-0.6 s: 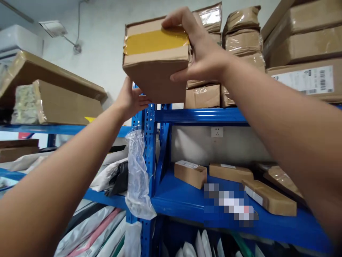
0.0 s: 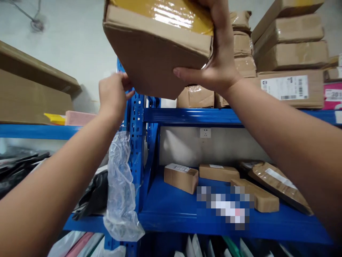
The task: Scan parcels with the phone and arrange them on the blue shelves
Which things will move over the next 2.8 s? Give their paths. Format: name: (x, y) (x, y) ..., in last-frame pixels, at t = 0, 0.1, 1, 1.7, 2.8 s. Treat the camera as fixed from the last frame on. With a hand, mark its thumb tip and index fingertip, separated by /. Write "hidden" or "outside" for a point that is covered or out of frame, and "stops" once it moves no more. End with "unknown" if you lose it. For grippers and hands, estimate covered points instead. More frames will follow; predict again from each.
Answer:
cardboard box with yellow tape: (158, 41) (158, 48) (149, 64) (163, 83) (171, 90)
right hand: (182, 79)/outside (181, 81)/(185, 10) (175, 85)/(155, 30) (175, 102)/(170, 71) (247, 224)/(238, 195)

